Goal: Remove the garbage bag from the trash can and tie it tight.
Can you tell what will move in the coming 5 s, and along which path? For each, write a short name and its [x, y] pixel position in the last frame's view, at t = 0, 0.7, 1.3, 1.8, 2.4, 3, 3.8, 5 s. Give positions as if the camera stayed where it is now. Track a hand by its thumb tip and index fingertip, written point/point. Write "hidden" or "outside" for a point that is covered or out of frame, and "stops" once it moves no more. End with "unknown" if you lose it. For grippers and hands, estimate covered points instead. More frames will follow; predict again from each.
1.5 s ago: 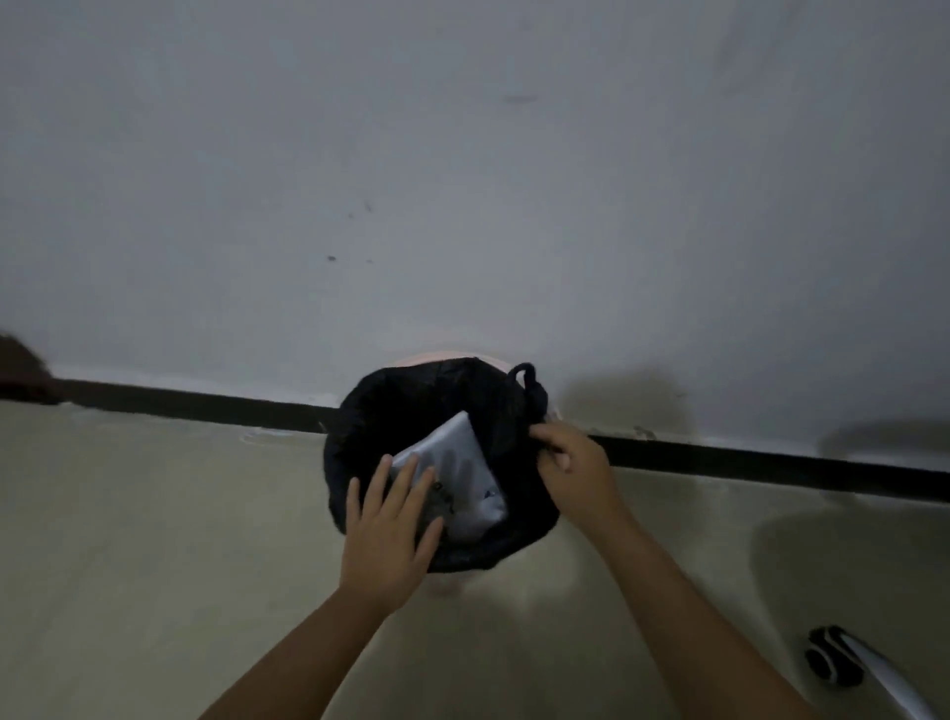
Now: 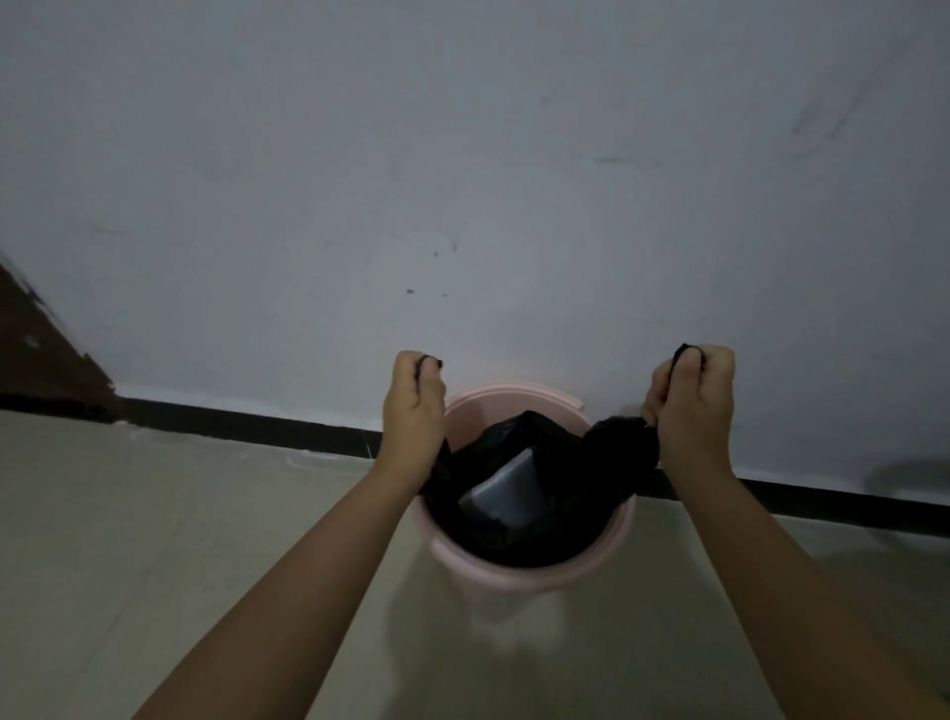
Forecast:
filled black garbage bag: [527, 487] [523, 489] [521, 504] [522, 512] [512, 513] [496, 516] [509, 512] [495, 520]
left hand: [429, 359]/[440, 373] [513, 497]/[467, 419] [475, 423]/[479, 434] [452, 425]/[475, 423] [450, 418]/[465, 426] [498, 463]/[495, 471] [499, 443]/[494, 446] [458, 475]/[434, 482]
right hand: [688, 348]/[676, 365] [552, 460]/[582, 392] [556, 413]/[564, 411] [566, 402]/[567, 437] [557, 403]/[552, 398] [509, 449]/[510, 459] [528, 454]/[522, 438] [512, 471]/[522, 455]

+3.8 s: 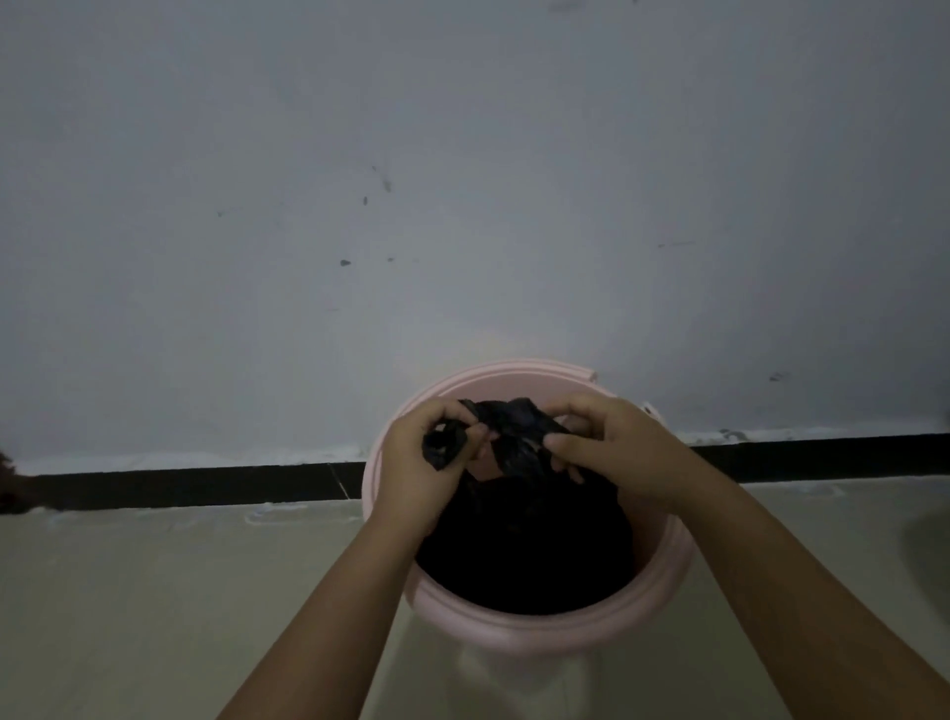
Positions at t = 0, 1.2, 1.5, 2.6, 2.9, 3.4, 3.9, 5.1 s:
filled black garbage bag: [524, 527] [506, 544] [514, 528] [527, 551] [536, 550] [558, 558] [549, 558] [536, 562]
left hand: [493, 428]/[485, 431] [442, 486]/[412, 504] [407, 455]/[357, 502] [461, 424]/[474, 426] [490, 409]/[509, 424] [572, 455]/[550, 477] [545, 452]/[529, 493] [504, 486]/[538, 486]
right hand: [537, 438]/[524, 418] [518, 467]/[529, 444] [584, 442]/[644, 462] [574, 440]/[584, 446] [592, 451]/[592, 465] [609, 427]/[585, 416] [577, 454]/[549, 439] [594, 450]/[593, 473]

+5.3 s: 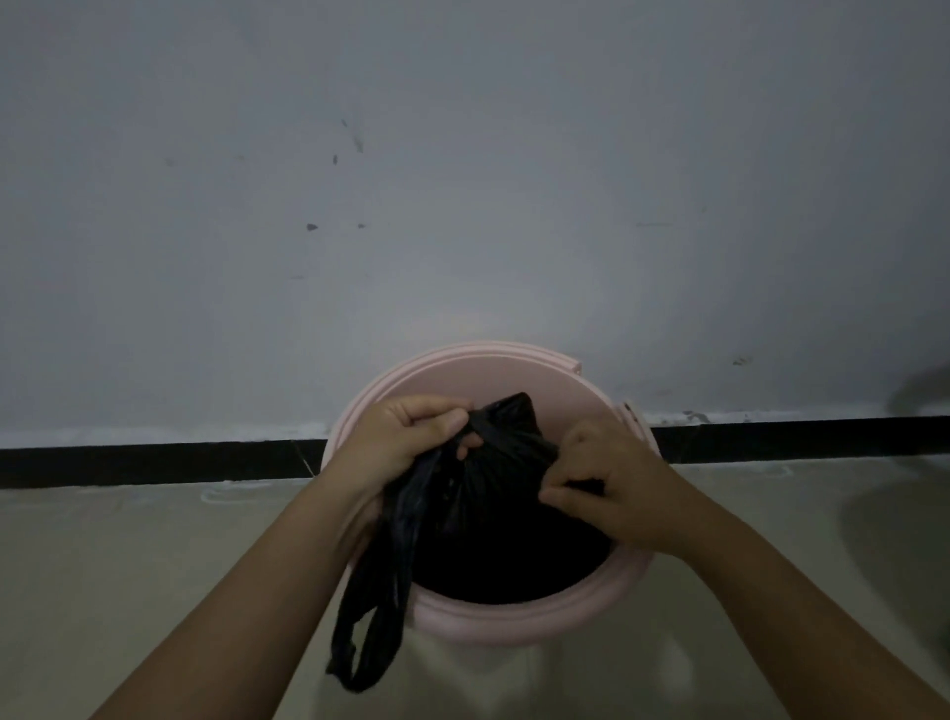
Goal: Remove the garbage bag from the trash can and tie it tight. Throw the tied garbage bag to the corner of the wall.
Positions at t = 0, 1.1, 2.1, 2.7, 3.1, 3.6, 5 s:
filled black garbage bag: [497, 520] [469, 527] [500, 524] [471, 486] [465, 522] [469, 545] hidden
left hand: [465, 423]/[481, 420] [436, 399]/[449, 390] [488, 449]/[500, 445] [427, 414]/[409, 433] [420, 448]/[404, 453] [407, 463]/[398, 456] unknown
right hand: [532, 492]/[534, 503] [501, 428]/[487, 439] [516, 454]/[504, 463] [555, 377]/[584, 402] [554, 432]/[565, 446] [536, 452]/[551, 471] unknown

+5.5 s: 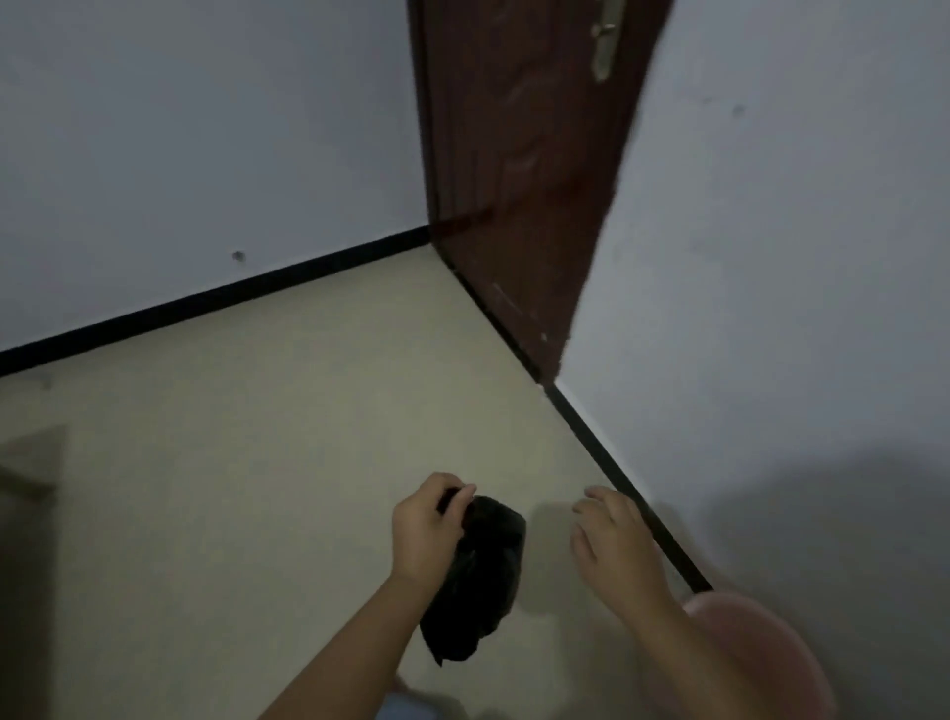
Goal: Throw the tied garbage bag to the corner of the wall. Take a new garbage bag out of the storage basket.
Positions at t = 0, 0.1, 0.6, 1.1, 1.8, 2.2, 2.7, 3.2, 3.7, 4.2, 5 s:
filled black garbage bag: [475, 576] [380, 554] [34, 417] [8, 256] [122, 206] [181, 216] [193, 206] [158, 155] hidden hidden hidden
left hand: [467, 489]/[472, 502] [404, 472]/[405, 474] [65, 350]/[64, 347] [10, 220]/[9, 224] [143, 224]/[141, 229] [186, 222]/[189, 221] [190, 216]/[195, 219] [222, 182]/[246, 177] [59, 304]/[93, 304] outside unknown
right hand: [581, 525]/[577, 525] [509, 491]/[511, 493] [169, 314]/[184, 322] [104, 223]/[108, 207] [169, 210]/[190, 234] [209, 224]/[225, 244] [221, 210]/[235, 231] [221, 195]/[237, 222] outside unknown

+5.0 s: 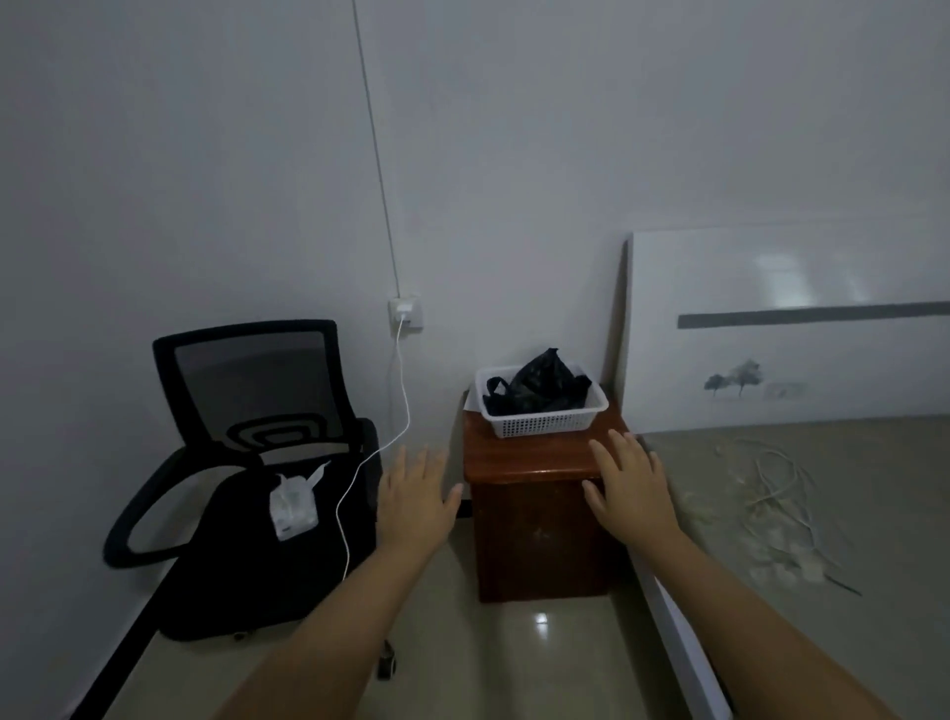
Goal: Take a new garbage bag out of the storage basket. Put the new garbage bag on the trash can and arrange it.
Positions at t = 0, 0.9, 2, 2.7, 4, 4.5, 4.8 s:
empty black garbage bag: [539, 386] [539, 386] [519, 369] [297, 516] outside outside outside
left hand: [460, 478]/[443, 438] [490, 383]/[489, 401] [489, 359]/[452, 391] [306, 557]/[245, 631] outside outside outside
right hand: [588, 498]/[596, 454] [521, 378]/[535, 395] [495, 361]/[496, 367] [273, 521]/[262, 510] outside unknown

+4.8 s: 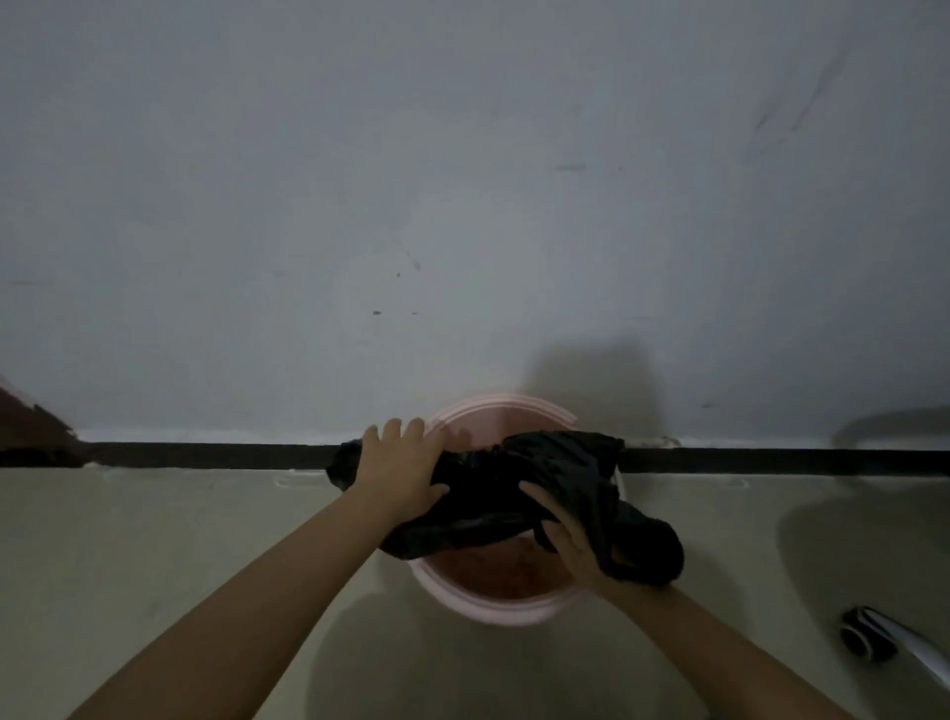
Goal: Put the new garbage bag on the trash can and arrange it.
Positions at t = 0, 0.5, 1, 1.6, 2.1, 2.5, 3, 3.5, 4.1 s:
empty black garbage bag: [508, 490] [571, 531] [505, 516] [499, 543] [514, 543] [511, 550] [511, 556] [514, 537] [515, 531]
left hand: [446, 481]/[440, 424] [478, 549]/[467, 522] [411, 485]/[371, 513] [418, 674]/[406, 683] [420, 540]/[410, 542] [462, 604]/[406, 519] [378, 543]/[371, 548] [385, 450]/[387, 458] [411, 461]/[405, 455]

